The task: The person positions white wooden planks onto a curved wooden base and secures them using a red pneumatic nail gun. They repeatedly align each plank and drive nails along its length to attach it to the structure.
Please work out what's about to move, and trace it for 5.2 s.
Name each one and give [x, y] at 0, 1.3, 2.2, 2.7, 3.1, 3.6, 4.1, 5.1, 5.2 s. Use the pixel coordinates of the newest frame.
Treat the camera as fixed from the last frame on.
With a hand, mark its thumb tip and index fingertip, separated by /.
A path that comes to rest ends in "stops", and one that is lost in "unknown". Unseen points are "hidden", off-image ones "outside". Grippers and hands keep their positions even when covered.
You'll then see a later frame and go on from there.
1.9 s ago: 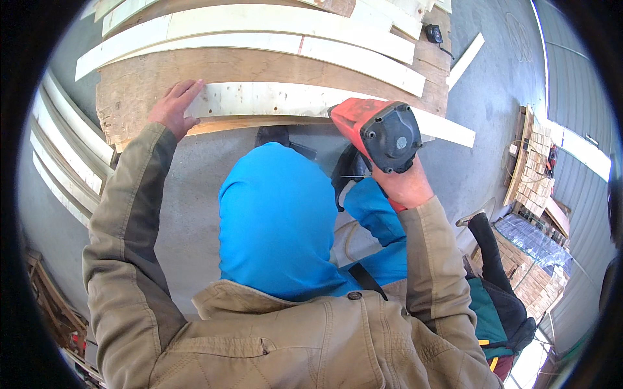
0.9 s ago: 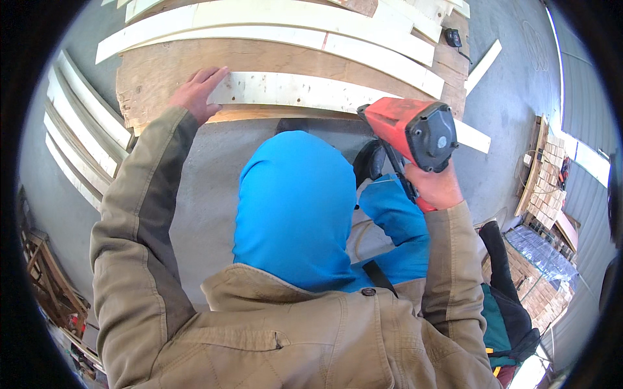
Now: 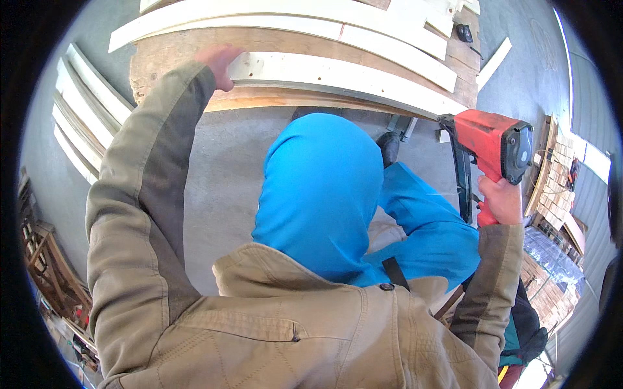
red pneumatic nail gun: [489, 146] [482, 135] [375, 86] [355, 74] [320, 62] [306, 64] [320, 80] [317, 84] [331, 84]
curved stack of white wooden planks: [365, 81] [357, 84] [373, 92] [372, 90] [372, 91] [372, 88] [369, 85] [377, 88] [374, 87]
left hand: [226, 84]/[241, 54] [228, 85]/[236, 58] [262, 90]/[261, 65] [257, 89]/[263, 69] [258, 87]/[264, 68] [266, 85]/[275, 62] [261, 87]/[269, 65] [270, 86]/[268, 65] [266, 87]/[267, 64]
right hand: [482, 178]/[482, 157] [477, 164]/[476, 149] [386, 133]/[389, 108] [368, 116]/[365, 103] [336, 98]/[337, 94] [318, 106]/[320, 94] [331, 116]/[328, 101] [333, 120]/[327, 103] [344, 125]/[341, 106]

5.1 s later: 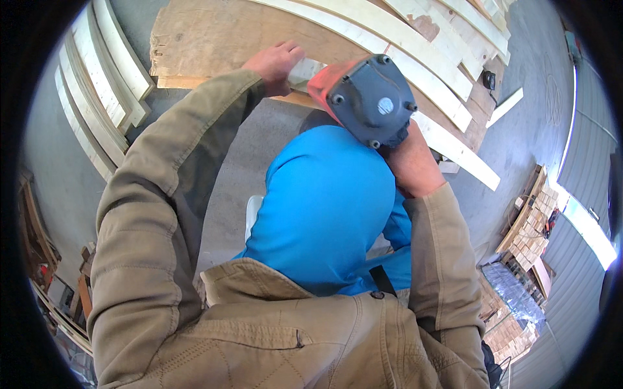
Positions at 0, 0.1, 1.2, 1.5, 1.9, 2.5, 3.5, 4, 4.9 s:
red pneumatic nail gun: [358, 97] [371, 101] [472, 183] [460, 183] [461, 183] [460, 184] [458, 184] [458, 183] [413, 146]
curved stack of white wooden planks: [401, 112] [398, 110] [415, 111] [416, 107] [418, 111] [419, 109] [403, 118] [421, 122] [410, 110]
left hand: [296, 80]/[300, 58] [291, 80]/[299, 57] [288, 70]/[310, 43] [298, 70]/[308, 46] [294, 74]/[309, 52] [301, 79]/[318, 47] [272, 83]/[294, 58] [315, 100]/[329, 62] [306, 95]/[318, 70]
right hand: [364, 137]/[363, 119] [372, 145]/[373, 125] [465, 208]/[468, 198] [458, 208]/[467, 202] [461, 209]/[466, 203] [460, 210]/[465, 206] [460, 208]/[465, 204] [454, 211]/[468, 195] [410, 180]/[417, 156]

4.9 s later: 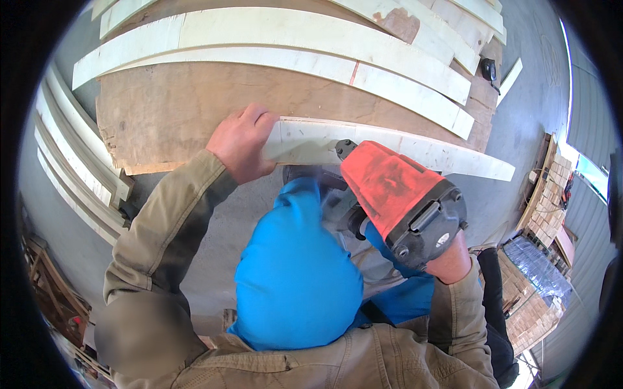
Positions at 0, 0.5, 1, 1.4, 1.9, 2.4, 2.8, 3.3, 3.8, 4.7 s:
red pneumatic nail gun: [399, 199] [402, 197] [391, 205] [386, 191] [383, 176] [366, 183] [368, 181] [362, 180] [367, 203] [369, 216]
left hand: [270, 153]/[275, 122] [268, 161]/[274, 129] [272, 163]/[269, 132] [274, 155]/[271, 129] [275, 152]/[275, 126] [277, 150]/[277, 126] [280, 153]/[281, 126] [281, 155]/[282, 126] [282, 156]/[281, 124] [279, 161]/[277, 123]
right hand: [397, 241]/[404, 213] [398, 238]/[402, 209] [389, 244]/[398, 214] [379, 243]/[387, 213] [378, 228]/[378, 212] [359, 241]/[356, 218] [359, 242]/[351, 222] [358, 240]/[350, 220] [363, 248]/[354, 226] [363, 249]/[366, 205]

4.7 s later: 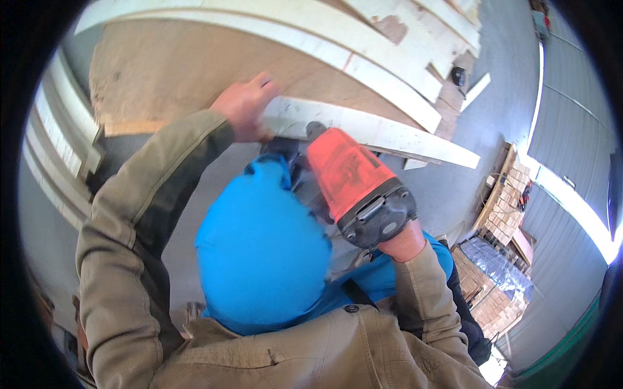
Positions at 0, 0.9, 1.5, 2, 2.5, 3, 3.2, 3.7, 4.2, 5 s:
red pneumatic nail gun: [355, 183] [425, 191] [439, 205] [414, 206] [389, 195] [384, 180] [384, 177] [417, 181] [421, 178] [387, 175]
curved stack of white wooden planks: [370, 129] [383, 133] [387, 128] stops
left hand: [266, 134]/[270, 97] [276, 134]/[302, 87] [273, 136]/[300, 91] [248, 129]/[268, 87] [201, 139]/[199, 105] [185, 134]/[182, 101] [184, 130]/[180, 98] [179, 122]/[177, 92] [175, 118]/[172, 90] [229, 145]/[224, 102]
right hand: [348, 216]/[354, 172] [418, 223]/[426, 202] [435, 226]/[438, 218] [409, 225]/[408, 220] [384, 212]/[385, 207] [389, 195]/[389, 191] [393, 191]/[393, 186] [419, 199]/[421, 196] [412, 196]/[417, 196] [378, 192]/[383, 191]

